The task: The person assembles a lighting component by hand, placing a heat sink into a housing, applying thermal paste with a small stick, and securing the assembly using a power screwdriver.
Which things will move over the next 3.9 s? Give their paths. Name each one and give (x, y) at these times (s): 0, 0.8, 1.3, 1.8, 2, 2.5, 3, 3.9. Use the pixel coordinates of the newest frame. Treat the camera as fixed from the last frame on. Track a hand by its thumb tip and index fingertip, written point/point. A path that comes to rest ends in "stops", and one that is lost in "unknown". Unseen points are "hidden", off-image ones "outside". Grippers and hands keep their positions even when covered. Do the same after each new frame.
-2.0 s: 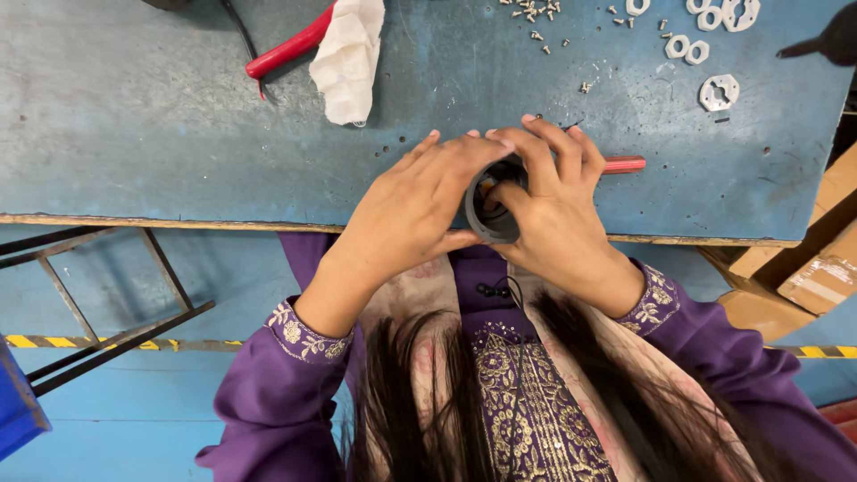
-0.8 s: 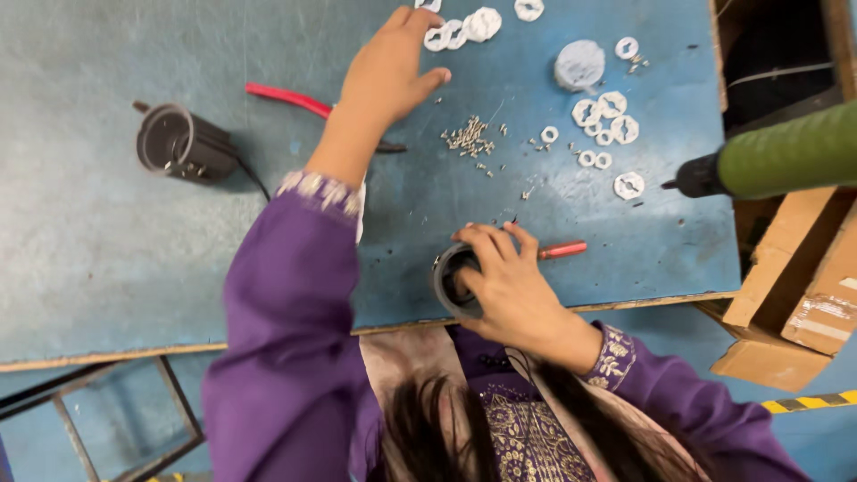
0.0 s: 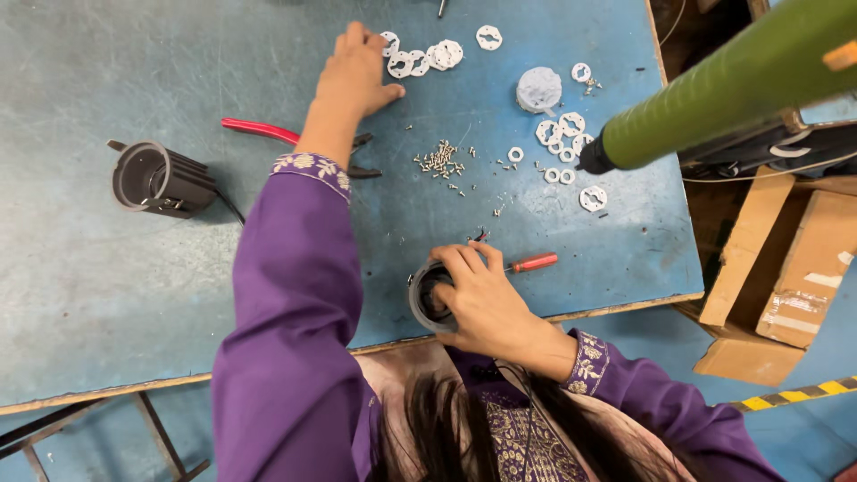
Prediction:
dark grey finned lamp housing with cable: (439, 295) (440, 295) (442, 297) (435, 302) (410, 308) (418, 298) stops
white slotted plastic holder disc: (400, 64) (384, 179) (387, 235) (382, 241) (404, 274) (416, 301) stops
left hand: (397, 93)/(380, 44) (371, 184)/(378, 153) (383, 254)/(375, 220) (392, 254)/(379, 228) (400, 298)/(395, 262) (406, 300)/(407, 293) (408, 310)/(409, 292) (412, 320)/(401, 300)
right hand: (441, 335)/(446, 306) (443, 332)/(447, 303) (442, 334)/(445, 306) (443, 344)/(441, 299) (429, 354)/(437, 277) (418, 336)/(445, 270) (419, 334)/(441, 275) (417, 336)/(437, 277)

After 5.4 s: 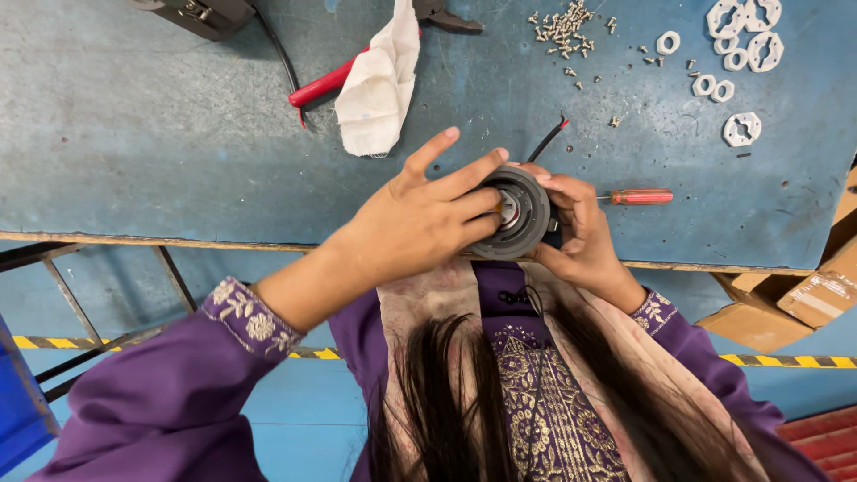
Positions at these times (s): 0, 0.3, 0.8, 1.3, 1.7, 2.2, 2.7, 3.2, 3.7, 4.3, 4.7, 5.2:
dark grey finned lamp housing with cable: (510, 212) (512, 214) (519, 223) (518, 226) (520, 222) (520, 224) (519, 228) (513, 223) (523, 225) (522, 223) (522, 219) (519, 215)
small red-handled screwdriver: (620, 197) (620, 197) (620, 197) (620, 197) (620, 197) (620, 197) (620, 197) (620, 197) (615, 189) (646, 266) (595, 240) (583, 216)
left hand: (472, 229)/(493, 214) (475, 235)/(492, 221) (484, 249)/(500, 230) (492, 257)/(496, 240) (476, 242)/(478, 232) (477, 253)/(490, 232) (482, 264)/(486, 239) (481, 260)/(487, 231) (496, 266)/(494, 236) (495, 258)/(493, 242) (496, 255)/(494, 235) (497, 255)/(494, 234)
right hand: (517, 249)/(544, 181) (518, 251)/(544, 184) (501, 276)/(545, 190) (538, 268)/(524, 220) (529, 260)/(527, 218) (533, 262)/(527, 220) (535, 267)/(524, 222) (543, 277)/(526, 217) (638, 193)/(638, 171) (680, 278)/(696, 249) (603, 251)/(624, 228) (583, 213)/(607, 197)

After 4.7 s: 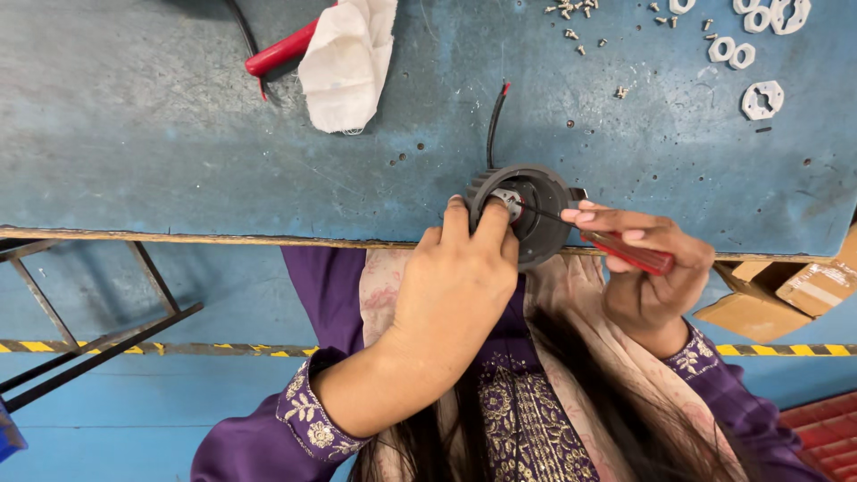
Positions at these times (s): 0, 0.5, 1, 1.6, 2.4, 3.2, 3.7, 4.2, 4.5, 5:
dark grey finned lamp housing with cable: (521, 216) (517, 211) (516, 213) (503, 224) (510, 221) stops
small red-handled screwdriver: (603, 241) (591, 215) (552, 170) (634, 223) (583, 242) (590, 242) (626, 244) (748, 103) (596, 162) (596, 162)
left hand: (491, 256)/(489, 233) (492, 256)/(489, 232) (491, 259)/(493, 222) (477, 268)/(484, 246) (478, 269)/(485, 242) (475, 260)/(488, 232) (474, 260)/(489, 232) (477, 257)/(488, 236) (469, 261)/(481, 243) (466, 258)/(480, 231)
right hand: (613, 257)/(638, 231) (592, 213)/(623, 198) (542, 165)/(563, 137) (658, 237)/(674, 188) (564, 249)/(594, 223) (582, 240)/(601, 222) (650, 259)/(673, 223) (768, 106)/(770, 92) (631, 146)/(672, 124) (529, 256)/(522, 215)

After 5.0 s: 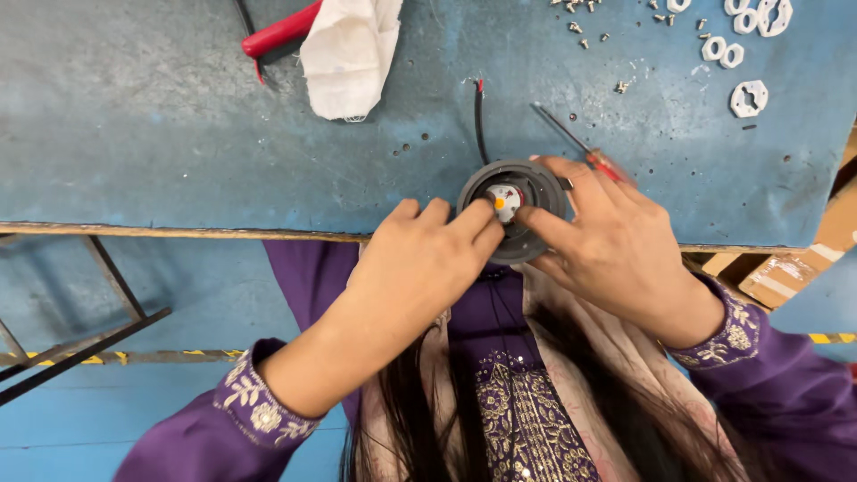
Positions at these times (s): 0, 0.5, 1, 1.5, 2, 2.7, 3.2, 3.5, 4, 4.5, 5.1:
small silver screw: hidden hidden hidden hidden hidden (684, 89) (849, 85) (836, 48) (814, 45) (826, 87) (846, 95)
left hand: (468, 251)/(482, 223) (487, 267)/(486, 246) (484, 259)/(484, 226) (482, 257)/(486, 226) (477, 246)/(497, 212) (475, 254)/(502, 211) (478, 258)/(503, 210) (482, 257)/(507, 210) (479, 259)/(506, 213) stops
right hand: (529, 248)/(523, 207) (537, 265)/(526, 213) (501, 249)/(535, 196) (524, 261)/(548, 201) (626, 49)/(635, 37) (699, 93)/(710, 85) (855, 96)/outside (850, 51)/outside (825, 45)/(844, 30) (834, 92)/(854, 58) outside

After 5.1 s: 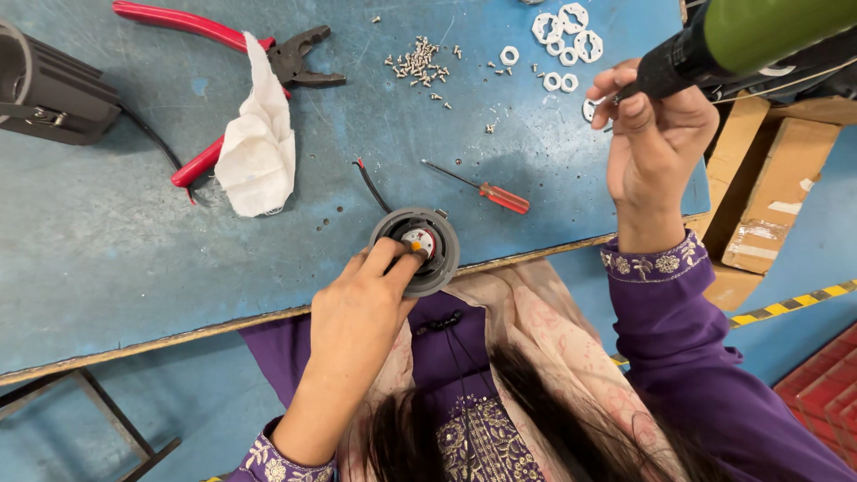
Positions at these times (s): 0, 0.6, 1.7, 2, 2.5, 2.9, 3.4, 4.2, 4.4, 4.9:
dark grey finned lamp housing with cable: (415, 250) (415, 256) (421, 235) (422, 233) (421, 226) (420, 224) stops
white slotted plastic holder disc: (418, 242) (418, 247) (414, 232) (415, 231) (414, 222) stops
green power screwdriver: (757, 29) outside (542, 206) (519, 197) (508, 202) (460, 224) (455, 218) (446, 207) (423, 219) (381, 246)
small silver screw: (616, 99) (673, 74) hidden hidden hidden hidden hidden hidden hidden hidden
left hand: (410, 303)/(416, 259) (413, 305)/(414, 268) (403, 263)/(404, 250) (407, 259)/(404, 249) (409, 256)/(405, 257) (406, 254)/(402, 256) (402, 253)/(397, 257) (406, 246)/(404, 244) stops
right hand: (632, 103)/(622, 84) (777, 87)/outside (623, 201)/(591, 178) (582, 188)/(557, 185) (550, 182)/(528, 192) (531, 261)/(444, 166) (469, 213)/(462, 183) (570, 246)/(423, 150) (523, 256)/(397, 163) (445, 271)/(364, 203)

